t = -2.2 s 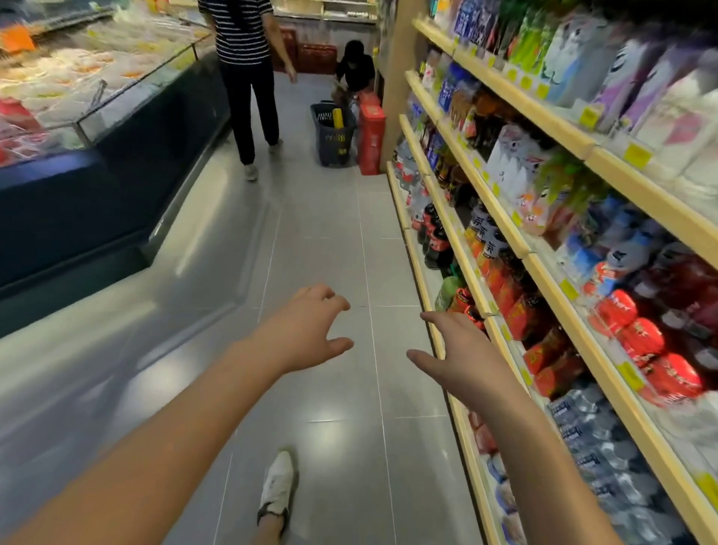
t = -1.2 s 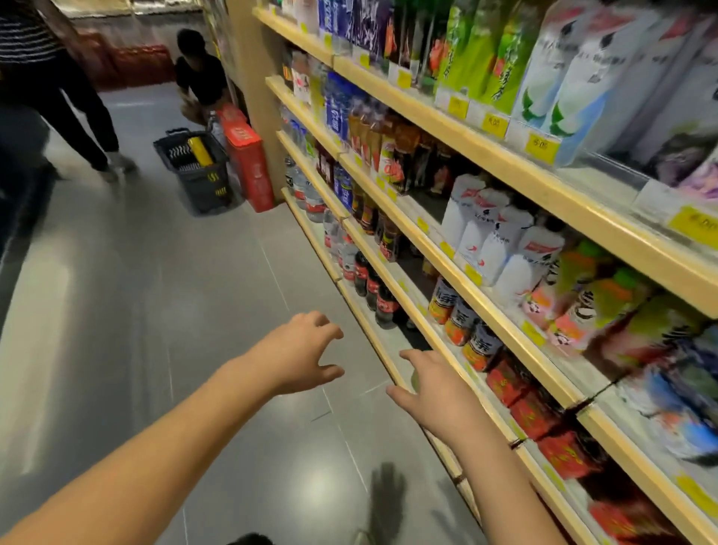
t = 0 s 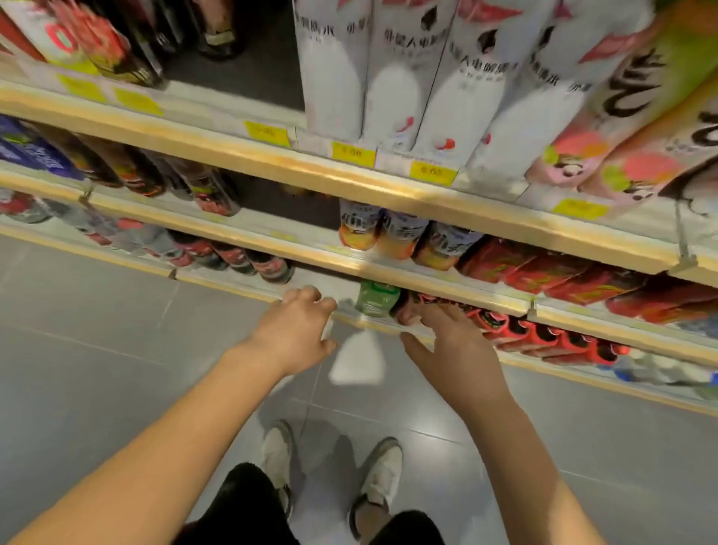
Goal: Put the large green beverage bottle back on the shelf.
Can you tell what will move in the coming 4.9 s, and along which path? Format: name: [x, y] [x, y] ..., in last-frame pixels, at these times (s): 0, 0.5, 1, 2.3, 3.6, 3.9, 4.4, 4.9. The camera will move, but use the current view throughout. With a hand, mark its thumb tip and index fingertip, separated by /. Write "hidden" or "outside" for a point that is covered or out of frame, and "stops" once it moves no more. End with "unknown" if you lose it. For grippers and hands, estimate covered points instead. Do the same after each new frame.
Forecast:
large green kiwi juice bottle with green cap: [379, 299] [379, 299] [379, 299] [378, 298] [386, 335] [395, 353] [603, 443] outside
left hand: [340, 339]/[332, 302] [347, 330]/[341, 314] [355, 319]/[348, 305] [360, 298]/[367, 301] [344, 323]/[351, 331] [340, 341]/[344, 352] [426, 347]/[432, 376] outside
right hand: [405, 335]/[411, 308] [380, 325]/[387, 313] [380, 307]/[387, 292] [380, 306]/[390, 291] [413, 318]/[430, 311] [446, 331]/[468, 311] outside unknown

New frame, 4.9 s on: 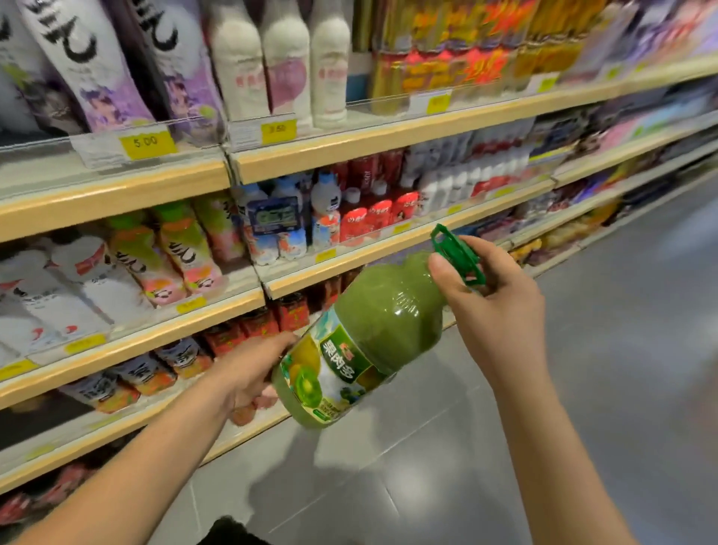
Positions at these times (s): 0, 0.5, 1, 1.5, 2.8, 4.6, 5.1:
large green kiwi juice bottle with green cap: [368, 335] [556, 270] [653, 217] outside outside hidden hidden
left hand: [303, 345]/[304, 359] [474, 282]/[472, 296] [567, 240]/[565, 248] [651, 224]/[650, 231] [657, 174]/[661, 180] unknown
right hand: [436, 257]/[453, 238] [637, 224]/[659, 215] outside outside outside unknown

